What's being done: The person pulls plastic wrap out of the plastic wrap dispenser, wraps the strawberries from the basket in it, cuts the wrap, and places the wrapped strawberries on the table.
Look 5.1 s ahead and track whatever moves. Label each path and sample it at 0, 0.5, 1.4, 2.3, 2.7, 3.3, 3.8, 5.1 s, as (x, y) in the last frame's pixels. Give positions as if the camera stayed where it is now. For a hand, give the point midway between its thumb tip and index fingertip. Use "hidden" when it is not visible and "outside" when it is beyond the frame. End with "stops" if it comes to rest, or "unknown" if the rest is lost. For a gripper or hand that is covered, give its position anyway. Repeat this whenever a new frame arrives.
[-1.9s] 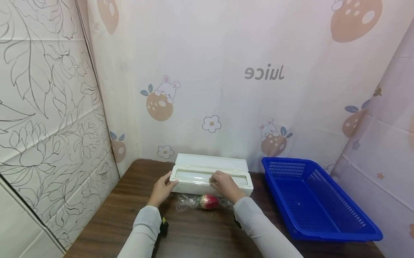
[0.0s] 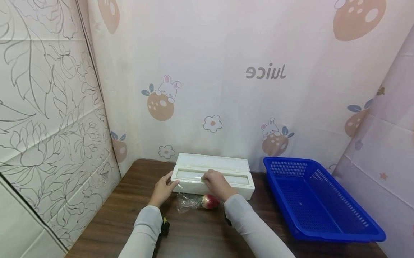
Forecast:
small green slide cutter: (203, 180) (202, 179) (198, 179) (194, 179) (192, 179) (191, 178) (189, 178) (183, 178)
right hand: (209, 180) (208, 180) (202, 181) (199, 181) (198, 180) (197, 179) (195, 179) (189, 178)

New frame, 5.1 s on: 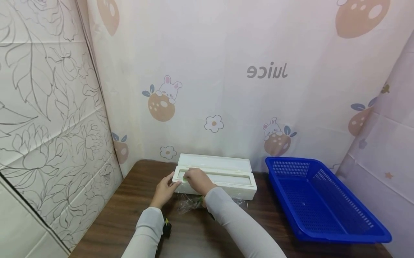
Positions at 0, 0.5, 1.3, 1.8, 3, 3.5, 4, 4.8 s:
small green slide cutter: (185, 178) (184, 179) (182, 180) (181, 179) (176, 178) stops
left hand: (183, 177) (182, 178) (182, 178) (182, 178) (182, 178) (181, 179) (181, 178) (195, 188)
right hand: (191, 178) (188, 182) (187, 181) (187, 181) (183, 181) (186, 176) (196, 176) (224, 181)

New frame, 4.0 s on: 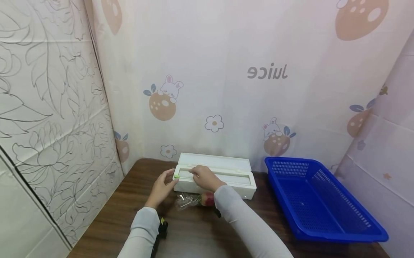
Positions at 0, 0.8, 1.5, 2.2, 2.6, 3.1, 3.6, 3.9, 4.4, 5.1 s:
red strawberry: (206, 200) (206, 200) (208, 200) (209, 199) (209, 204) (211, 212) (212, 216) (213, 216) (212, 213) (212, 217)
clear plastic wrap sheet: (193, 201) (193, 201) (203, 200) (205, 199) (207, 203) (209, 208) (212, 211) (212, 212) (211, 212) (211, 216)
left hand: (182, 175) (196, 185) (206, 195) (212, 201) (212, 204) (213, 211) (214, 215) (215, 211) (214, 210) (216, 220)
right hand: (197, 173) (223, 179) (220, 198) (221, 202) (220, 204) (222, 210) (222, 213) (221, 211) (217, 216) (219, 217)

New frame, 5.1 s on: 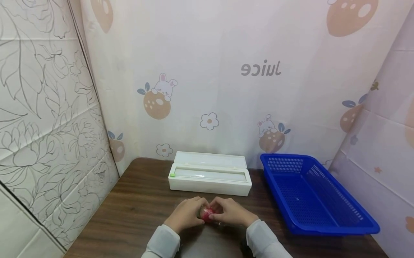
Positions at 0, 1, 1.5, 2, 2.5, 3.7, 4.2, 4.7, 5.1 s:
red strawberry: (208, 214) (208, 209) (209, 209) (209, 208) (211, 207) (211, 211) (211, 211) (211, 208) (212, 199)
clear plastic wrap sheet: (207, 214) (208, 209) (207, 208) (208, 208) (209, 207) (211, 210) (211, 210) (211, 208) (212, 199)
left hand: (212, 218) (211, 210) (211, 208) (211, 206) (213, 207) (214, 212) (213, 213) (216, 210) (217, 200)
right hand: (215, 214) (216, 210) (215, 211) (217, 211) (217, 211) (218, 216) (218, 216) (222, 213) (225, 201)

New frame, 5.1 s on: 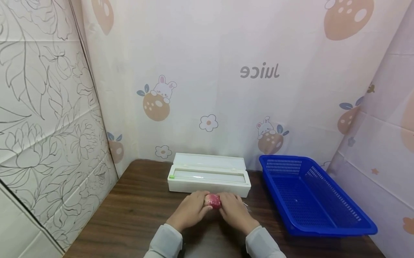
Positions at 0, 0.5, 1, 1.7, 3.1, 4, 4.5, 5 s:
red strawberry: (212, 201) (214, 193) (215, 188) (215, 183) (212, 183) (216, 184) stops
clear plastic wrap sheet: (212, 201) (213, 193) (215, 188) (214, 183) (211, 184) (214, 185) stops
left hand: (217, 202) (216, 193) (218, 189) (218, 185) (216, 185) (219, 185) stops
right hand: (224, 203) (230, 196) (228, 191) (225, 194) (217, 200) (223, 184) (221, 188) (229, 188)

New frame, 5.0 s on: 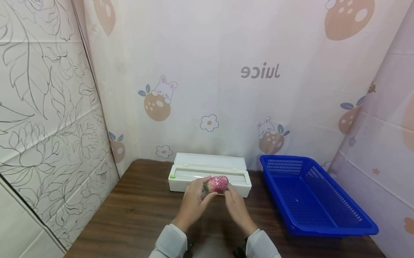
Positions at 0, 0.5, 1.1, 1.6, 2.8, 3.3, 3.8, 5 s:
right hand: (230, 188) (232, 185) (231, 184) (230, 181) (232, 179) (231, 180) (229, 181) (228, 184)

